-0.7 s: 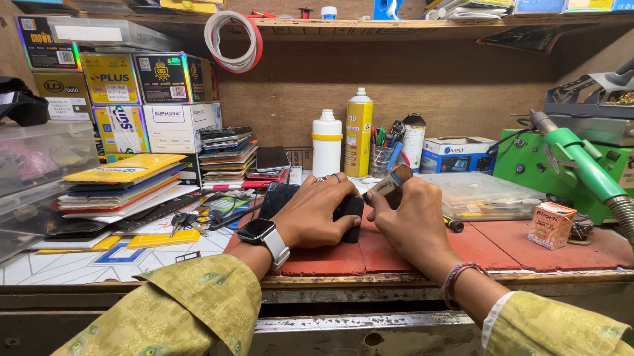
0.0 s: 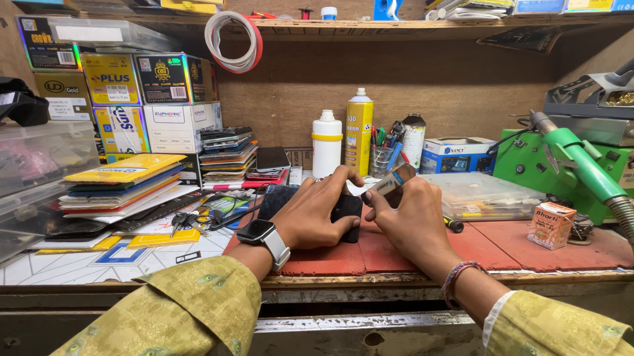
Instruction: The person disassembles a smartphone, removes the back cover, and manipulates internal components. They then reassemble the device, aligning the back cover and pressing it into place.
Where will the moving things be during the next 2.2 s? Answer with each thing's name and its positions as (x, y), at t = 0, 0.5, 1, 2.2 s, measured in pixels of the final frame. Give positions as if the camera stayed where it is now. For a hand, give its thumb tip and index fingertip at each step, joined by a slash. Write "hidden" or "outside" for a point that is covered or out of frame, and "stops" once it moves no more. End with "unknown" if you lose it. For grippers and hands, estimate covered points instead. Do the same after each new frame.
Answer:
black smartphone: (345, 211) (345, 211) (342, 221) (339, 229)
glue tube: (389, 184) (388, 184) (386, 190) (408, 187)
left hand: (353, 225)/(357, 183) (354, 223)/(357, 187) (364, 249)/(343, 218) (320, 239)/(344, 221)
right hand: (367, 193)/(376, 208) (367, 193)/(376, 203) (368, 204)/(371, 211) (387, 195)/(385, 184)

